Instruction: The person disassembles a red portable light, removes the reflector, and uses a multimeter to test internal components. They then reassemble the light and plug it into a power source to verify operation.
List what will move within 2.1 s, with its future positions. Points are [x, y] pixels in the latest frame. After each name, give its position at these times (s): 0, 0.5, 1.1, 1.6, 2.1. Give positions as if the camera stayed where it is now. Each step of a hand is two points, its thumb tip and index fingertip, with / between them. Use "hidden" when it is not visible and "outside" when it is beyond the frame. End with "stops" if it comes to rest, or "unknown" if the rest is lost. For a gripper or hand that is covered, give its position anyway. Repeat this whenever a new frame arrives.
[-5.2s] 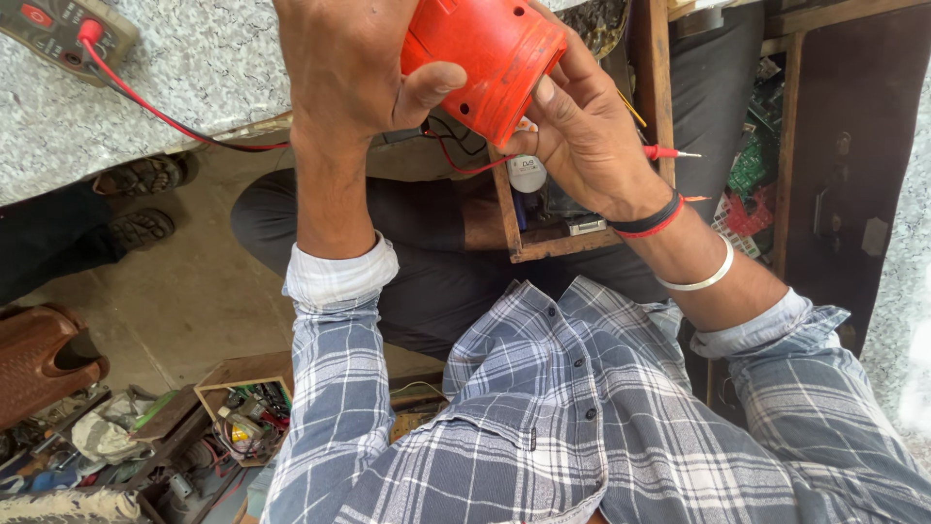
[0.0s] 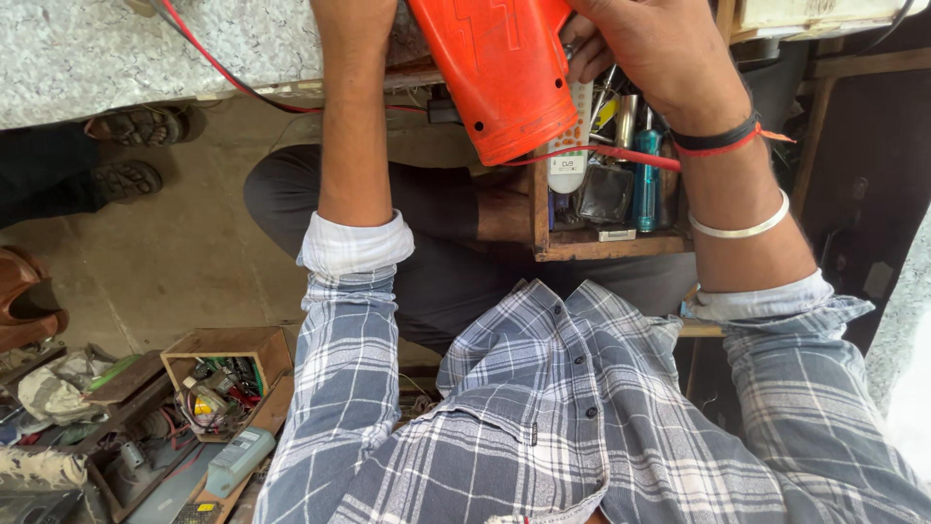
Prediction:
red portable light: [492, 51] [478, 60] [494, 55] [488, 26] [514, 82]
left hand: outside/[384, 2] outside/[385, 6] outside/[392, 27] outside [471, 59]/[429, 7]
right hand: outside/[573, 17] [563, 78]/[570, 59] [568, 56]/[569, 40] [550, 41]/outside [590, 69]/[573, 17]

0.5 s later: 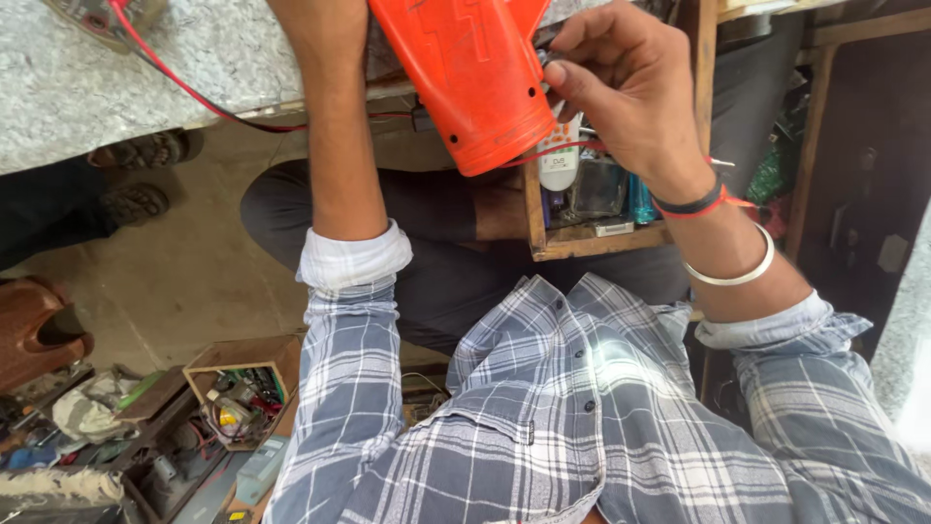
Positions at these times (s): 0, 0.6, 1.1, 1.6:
red portable light: [465, 55] [481, 50] [470, 22] [500, 79]
left hand: outside/[368, 8] outside/[377, 28] outside [453, 60]/[408, 9]
right hand: [550, 69]/[557, 49] [554, 47]/[554, 30] [533, 33]/outside [577, 59]/[555, 6]

